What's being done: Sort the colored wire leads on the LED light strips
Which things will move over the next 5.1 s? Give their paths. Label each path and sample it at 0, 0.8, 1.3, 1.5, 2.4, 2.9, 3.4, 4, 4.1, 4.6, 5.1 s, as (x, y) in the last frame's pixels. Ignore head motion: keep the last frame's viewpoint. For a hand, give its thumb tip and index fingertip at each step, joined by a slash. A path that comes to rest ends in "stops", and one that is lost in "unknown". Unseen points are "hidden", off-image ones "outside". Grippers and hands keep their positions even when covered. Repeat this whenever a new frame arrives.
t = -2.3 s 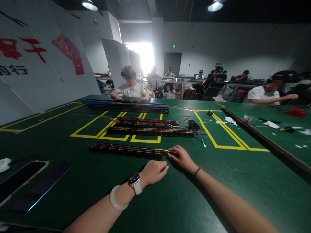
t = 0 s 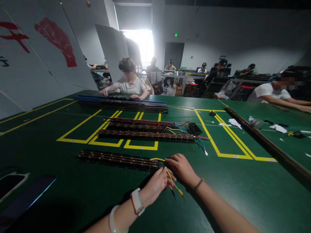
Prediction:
left hand: (167, 167)/(171, 173) (165, 168)/(166, 177) (165, 171)/(162, 178) (169, 176)/(166, 182) (168, 171)/(171, 176) (165, 166)/(169, 170) (165, 167)/(168, 171) (167, 169)/(169, 175) (167, 169)/(168, 175) (165, 168)/(167, 178) (167, 177)/(163, 185)
right hand: (170, 164)/(165, 161) (171, 163)/(165, 160) (171, 163)/(166, 160) (170, 163)/(166, 158) (167, 167)/(168, 167) (168, 176)/(164, 169) (172, 178)/(173, 177) (175, 161)/(172, 160) (174, 162)/(171, 161) (172, 163)/(169, 161) (171, 163)/(167, 159)

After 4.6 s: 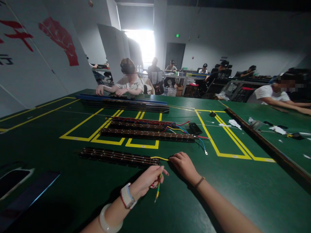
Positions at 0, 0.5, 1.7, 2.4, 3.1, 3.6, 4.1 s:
short LED strip with yellow wire leads: (120, 157) (120, 158) (130, 143) (132, 140) (159, 154) (207, 171) (227, 180)
long LED strip with red and blue wire leads: (147, 135) (147, 135) (147, 135) (147, 134) (176, 155) (233, 180) (255, 190)
wide LED strip assembly with red wiring along it: (142, 124) (142, 124) (142, 124) (143, 125) (173, 138) (224, 157) (247, 162)
small flat black module: (194, 129) (194, 129) (194, 129) (194, 129) (263, 176) hidden hidden
left hand: (166, 166)/(167, 175) (168, 174)/(163, 182) (136, 145)/(137, 131) (138, 143)/(136, 130) (163, 162)/(166, 142) (205, 173)/(213, 153) (214, 176)/(217, 158)
right hand: (172, 161)/(169, 160) (171, 161)/(168, 158) (158, 135)/(157, 128) (156, 131)/(157, 123) (188, 152)/(191, 142) unknown

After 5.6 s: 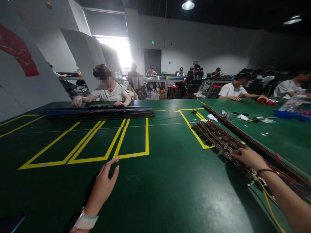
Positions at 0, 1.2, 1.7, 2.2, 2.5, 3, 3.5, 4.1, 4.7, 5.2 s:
long LED strip with red and blue wire leads: (243, 159) (238, 147) (237, 148) (236, 149) (190, 152) (125, 159) (109, 164) (114, 164) (91, 162) (92, 162)
left hand: (118, 168)/(118, 160) (118, 168)/(119, 162) (118, 168)/(120, 162) (118, 169)/(121, 162) (119, 170)/(122, 163) (115, 170)/(116, 160) (108, 169)/(106, 160) (126, 170)/(126, 165) (163, 171)/(164, 181) (159, 163)/(161, 172)
right hand: (231, 153)/(237, 156) (239, 151)/(241, 151) unknown

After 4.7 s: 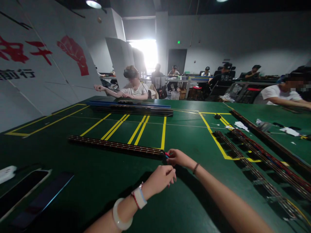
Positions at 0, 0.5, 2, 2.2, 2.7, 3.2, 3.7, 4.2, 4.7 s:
left hand: (176, 169)/(176, 180) (173, 161)/(173, 170) (172, 157)/(174, 162) (171, 158)/(174, 163) (171, 158)/(173, 164) (171, 160)/(174, 164) (172, 160)/(172, 170) stops
right hand: (167, 161)/(168, 158) (172, 162)/(169, 163) (174, 157)/(176, 159) (173, 158)/(174, 160) (171, 148)/(173, 148) (173, 152)/(174, 149) (173, 153)/(173, 152) (174, 151)/(173, 151) (175, 153)/(175, 152)

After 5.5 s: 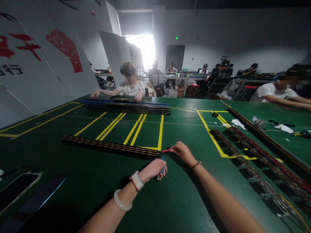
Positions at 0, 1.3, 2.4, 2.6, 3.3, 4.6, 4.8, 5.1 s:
left hand: (168, 161)/(167, 172) (167, 162)/(165, 166) (168, 158)/(172, 159) (168, 159)/(171, 159) (168, 157)/(171, 163) (170, 162)/(168, 170) (169, 165)/(165, 173) (169, 167)/(166, 172)
right hand: (171, 151)/(170, 151) (180, 153)/(178, 149) (169, 159)/(167, 157) (169, 161)/(165, 157) (176, 158)/(170, 156) (180, 153)/(176, 149) stops

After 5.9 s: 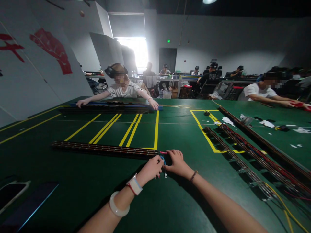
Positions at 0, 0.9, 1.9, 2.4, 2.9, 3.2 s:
left hand: (164, 161)/(163, 165) (165, 156)/(166, 159) (168, 160)/(168, 164) (165, 163)/(163, 172) (144, 154)/(143, 161) (118, 151)/(117, 149)
right hand: (164, 166)/(165, 152) (166, 164)/(162, 161) (163, 148)/(160, 149) (169, 149)/(167, 148) (162, 155)/(161, 148) (148, 163)/(151, 155)

